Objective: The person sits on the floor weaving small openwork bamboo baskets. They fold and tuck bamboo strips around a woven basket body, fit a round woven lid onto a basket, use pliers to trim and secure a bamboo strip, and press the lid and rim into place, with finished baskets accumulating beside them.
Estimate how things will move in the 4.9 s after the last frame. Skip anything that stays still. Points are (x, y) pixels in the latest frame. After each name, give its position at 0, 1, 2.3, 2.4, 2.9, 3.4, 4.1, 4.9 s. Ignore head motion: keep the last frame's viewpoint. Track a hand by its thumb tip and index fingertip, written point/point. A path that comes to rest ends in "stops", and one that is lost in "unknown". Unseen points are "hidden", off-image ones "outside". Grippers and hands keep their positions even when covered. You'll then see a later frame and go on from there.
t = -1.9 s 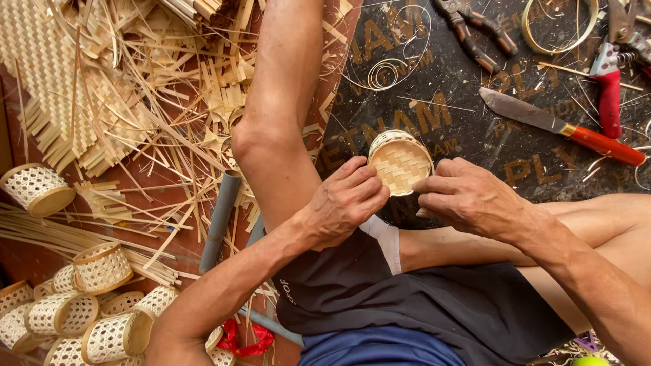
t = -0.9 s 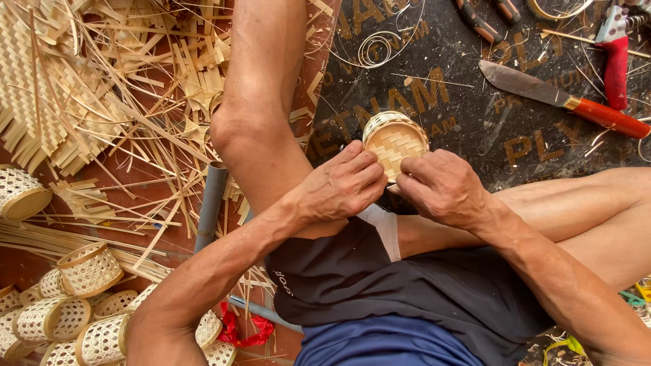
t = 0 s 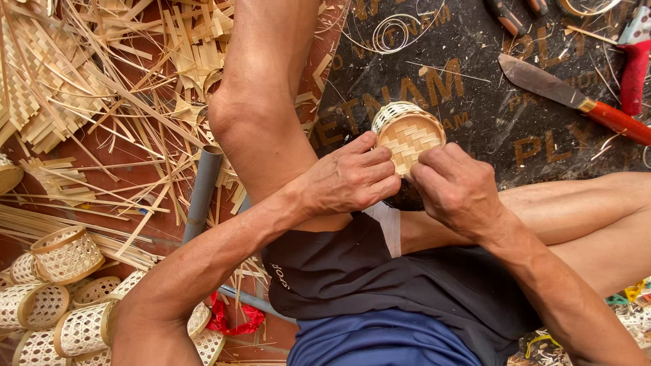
small openwork bamboo basket: (408, 137) (409, 137) (411, 136) (411, 135) (407, 138) (410, 129) (407, 134) (421, 114)
left hand: (387, 186)/(379, 184) (379, 189)/(396, 172) (383, 185)/(400, 169) (383, 184)/(397, 170) (379, 185)/(392, 171) (378, 179)/(390, 156) (379, 180)/(391, 160) (406, 144)/(390, 98)
right hand: (414, 175)/(415, 171) (426, 182)/(429, 178) (441, 188)/(433, 174) (442, 189)/(434, 178) (427, 190)/(415, 173) (407, 173)/(403, 163) (437, 157)/(441, 143) (413, 151)/(416, 148)

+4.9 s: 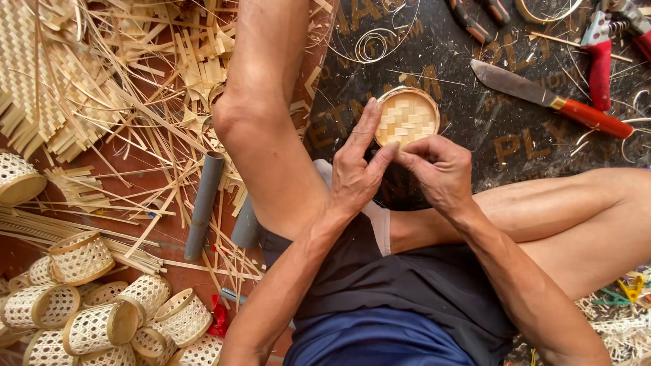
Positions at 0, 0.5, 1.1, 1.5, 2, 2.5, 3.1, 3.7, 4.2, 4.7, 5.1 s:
small openwork bamboo basket: (406, 118) (408, 121) (410, 116) (411, 120) (408, 118) (409, 118) (409, 124) (405, 141) (400, 130) (401, 146) (401, 147)
left hand: (393, 146)/(375, 103) (394, 147)/(382, 101) (403, 145)/(386, 87) (406, 153)/(395, 87) (408, 146)/(381, 82) (410, 143)/(383, 79) (391, 122)/(390, 96) (386, 122)/(381, 93) (387, 99)/(386, 94) (387, 124)/(388, 119) (386, 122)/(393, 115)
right hand: (402, 154)/(404, 151) (418, 152)/(427, 147) (423, 148)/(424, 137) (427, 147)/(433, 142) (424, 145)/(426, 123) (426, 136)/(440, 110) (433, 115)/(435, 112) (421, 125)/(426, 105) (412, 104)/(412, 94) (411, 122)/(412, 111) (411, 127)/(407, 112)

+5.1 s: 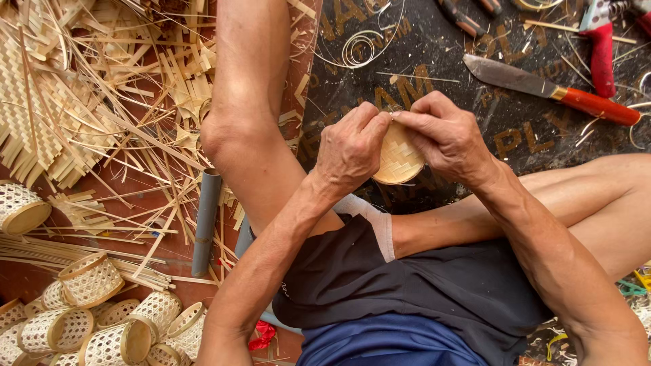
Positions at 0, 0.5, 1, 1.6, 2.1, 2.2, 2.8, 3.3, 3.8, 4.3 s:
small openwork bamboo basket: (398, 150) (398, 152) (406, 202) (409, 201) (407, 194) (407, 193) (407, 185) (411, 184) (411, 150) (420, 144)
left hand: (381, 125)/(387, 118) (378, 146)/(371, 127) (398, 236)/(392, 226) (396, 216)/(386, 201) (389, 206)/(379, 193) (389, 208)/(379, 193) (394, 204)/(379, 186) (393, 202)/(381, 186) (377, 138)/(384, 126) (395, 168)/(389, 164)
right hand: (407, 129)/(401, 113) (432, 121)/(426, 113) (434, 233)/(442, 218) (436, 216)/(444, 203) (429, 203)/(442, 195) (428, 206)/(441, 194) (424, 204)/(440, 189) (429, 201)/(440, 183) (446, 136)/(440, 144) (452, 147)/(465, 117)

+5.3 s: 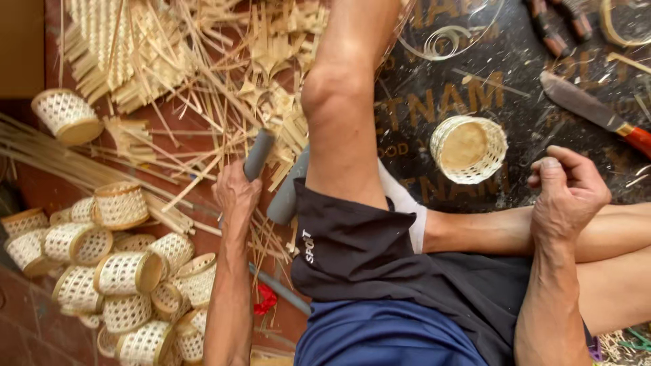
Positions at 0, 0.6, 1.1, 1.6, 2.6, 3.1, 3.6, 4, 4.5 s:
small openwork bamboo basket: (468, 149) (468, 149) (456, 200) (459, 201) (459, 203) (463, 195) (467, 199) (456, 197) (464, 196)
gray plastic pipe: (250, 169) (639, 275) (587, 305) (519, 294) (505, 262) (507, 244) (496, 272) (528, 274) (507, 259)
left hand: (254, 174)/(242, 154) (456, 129)/(462, 98) (453, 185)/(459, 175) (456, 187)/(461, 178) (459, 185)/(466, 177) (450, 179)/(453, 168) (454, 180)/(456, 173) (439, 185)/(436, 172) (457, 178)/(461, 170)
right hand: (549, 157)/(548, 150) (644, 335)/outside (604, 340)/(637, 307) outside/(591, 327) (483, 288)/(561, 283) (486, 284)/(562, 275) (483, 328)/(561, 307) (519, 310)/(610, 312) (474, 279)/(548, 279)

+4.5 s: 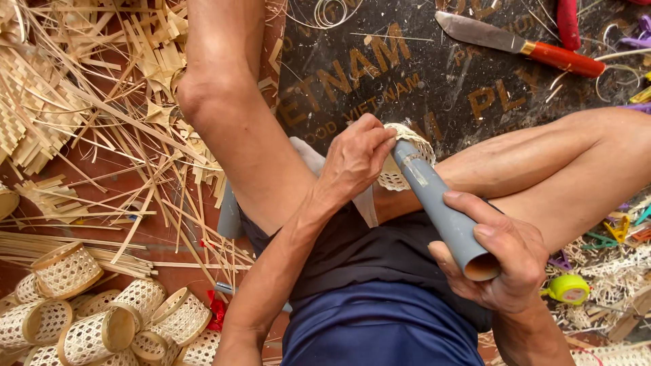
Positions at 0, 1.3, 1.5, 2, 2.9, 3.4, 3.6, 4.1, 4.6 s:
small openwork bamboo basket: (403, 157) (406, 158) (405, 158) (394, 143) (409, 180) (442, 224) (468, 237) (449, 257) (444, 266)
gray plastic pipe: (445, 209) (456, 206) (451, 203) (548, 218) (517, 164) (500, 199) (508, 188) (468, 168) (467, 181)
left hand: (391, 141)/(393, 131) (394, 141)/(397, 129) (393, 141)/(395, 127) (373, 125)/(372, 115) (367, 164)/(362, 168) (380, 207)/(369, 210) (415, 250)/(381, 197) (389, 296)/(405, 289) (391, 314)/(409, 312)
right hand: (423, 238)/(481, 218) (438, 229)/(497, 210) (435, 230)/(494, 213) (628, 289)/outside (582, 195)/(570, 172) (538, 245)/(536, 211) (544, 231)/(536, 198) (478, 195)/(475, 144) (473, 205)/(489, 166)

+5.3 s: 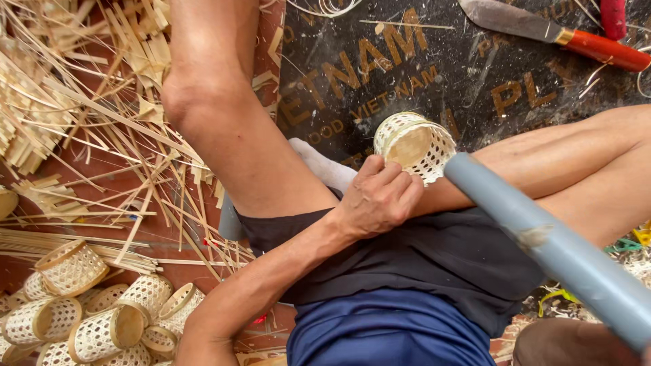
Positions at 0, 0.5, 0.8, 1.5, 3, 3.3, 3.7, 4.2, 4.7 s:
small openwork bamboo basket: (414, 148) (420, 156) (423, 155) (429, 151) (412, 175) (408, 195) (412, 124) (400, 137) (403, 140)
gray plastic pipe: (559, 250) (499, 238) (494, 227) (483, 209) outside stops
left hand: (414, 189)/(410, 184) (415, 204)/(415, 193) (416, 205)/(412, 200) (423, 195)/(419, 191) (382, 146)/(388, 130) (388, 160)/(395, 145) (404, 165)/(416, 155) (371, 129)/(373, 124) (381, 143)/(362, 119)
right hand: (611, 347)/(608, 328) (591, 321)/(531, 260) (560, 294)/(506, 235) (527, 302)/(516, 239) (435, 140)/(431, 122) (429, 157)/(428, 143) (442, 102)/(438, 91) (429, 125)/(421, 114) (434, 146)/(442, 121)

